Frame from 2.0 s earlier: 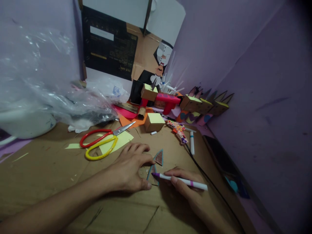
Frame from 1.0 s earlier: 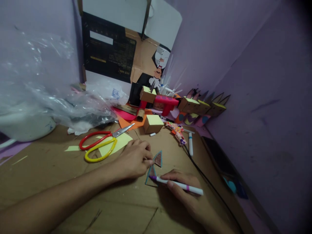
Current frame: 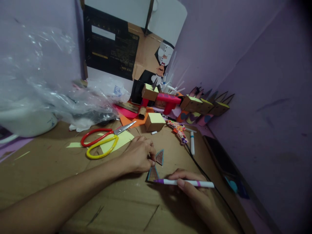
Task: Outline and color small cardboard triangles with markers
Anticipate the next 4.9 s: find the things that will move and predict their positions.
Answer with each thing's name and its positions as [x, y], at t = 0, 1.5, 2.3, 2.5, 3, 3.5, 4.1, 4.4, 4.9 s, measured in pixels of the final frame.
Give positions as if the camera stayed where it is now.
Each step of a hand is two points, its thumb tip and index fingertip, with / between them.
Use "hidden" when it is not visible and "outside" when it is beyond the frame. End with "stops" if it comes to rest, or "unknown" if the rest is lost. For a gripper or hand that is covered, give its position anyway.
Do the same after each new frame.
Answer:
right hand: [174, 180]/[167, 182] [173, 182]/[166, 184] [175, 176]/[168, 176] [174, 181]/[167, 184] [174, 179]/[168, 182] [174, 177]/[166, 178] [175, 174]/[168, 175] [175, 182]/[168, 187] [179, 182]/[172, 186]

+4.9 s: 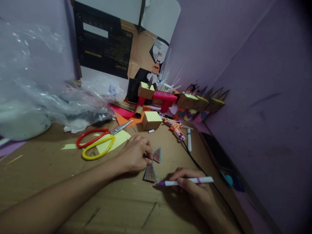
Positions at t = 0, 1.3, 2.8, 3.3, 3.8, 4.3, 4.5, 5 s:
white marker with purple tip: [184, 182] [178, 181] [179, 174] [178, 179] stops
left hand: [151, 162]/[151, 162] [151, 162]/[151, 161] [150, 162]/[150, 161] [151, 162]/[151, 161] [151, 160]/[151, 161] [144, 163]/[139, 168] [144, 164]/[139, 168] [145, 165]/[138, 167]
right hand: [176, 179]/[170, 183] [169, 178]/[162, 180] [170, 171]/[164, 172] [169, 175]/[163, 178] stops

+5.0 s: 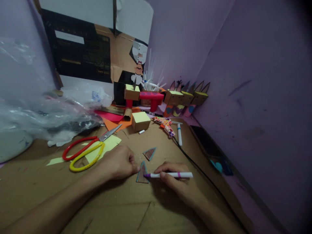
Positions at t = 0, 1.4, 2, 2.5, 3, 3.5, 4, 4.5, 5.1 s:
white marker with purple tip: [169, 175] [166, 166] [166, 165] [166, 166] [167, 165] [165, 167] [165, 172] [168, 167] [170, 170]
right hand: [160, 173]/[155, 177] [157, 163]/[153, 168] [156, 161]/[153, 165] [156, 162]/[154, 167] [158, 161]/[155, 165] [156, 165]/[152, 169] [155, 167]/[152, 172] [160, 165]/[155, 168] [161, 168]/[157, 173]

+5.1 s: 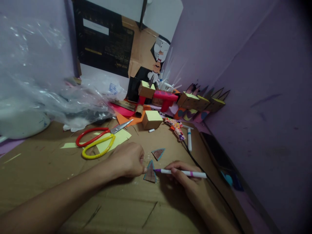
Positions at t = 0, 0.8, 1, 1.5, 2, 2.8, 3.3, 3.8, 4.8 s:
white marker with purple tip: [180, 173] [180, 181] [185, 181] [183, 180] [182, 183] [177, 178] [177, 174] [182, 173] [176, 176]
right hand: [171, 170]/[166, 173] [172, 177]/[166, 182] [174, 177]/[168, 182] [174, 176]/[168, 181] [172, 179]/[167, 184] [167, 172]/[161, 176] [168, 170]/[162, 173] [170, 168]/[168, 167] [166, 173]/[164, 176]

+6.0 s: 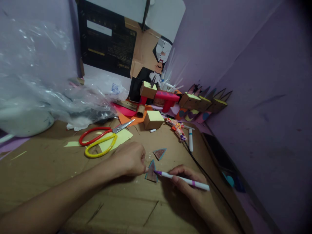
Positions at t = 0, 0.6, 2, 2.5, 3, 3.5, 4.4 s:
white marker with purple tip: [182, 180] [185, 184] [185, 184] [178, 183] [178, 185] [178, 186] [176, 189]
right hand: [173, 177]/[171, 180] [173, 180]/[172, 183] [173, 183]/[170, 186] [170, 181]/[167, 183] [169, 183]/[166, 185] [168, 184]/[165, 186] [166, 187]/[161, 186]

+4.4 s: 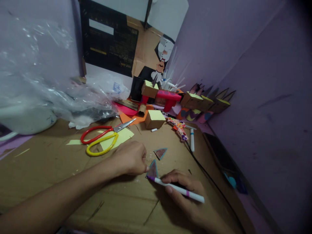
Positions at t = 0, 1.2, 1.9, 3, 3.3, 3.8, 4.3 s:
white marker with purple tip: [177, 189] [180, 180] [184, 179] [185, 184] [186, 185] [182, 182] [181, 179]
right hand: [167, 187]/[162, 185] [171, 177]/[167, 178] [174, 175]/[171, 178] [174, 177]/[173, 184] [175, 178]/[174, 186] [173, 178]/[170, 182] [171, 175]/[169, 175]

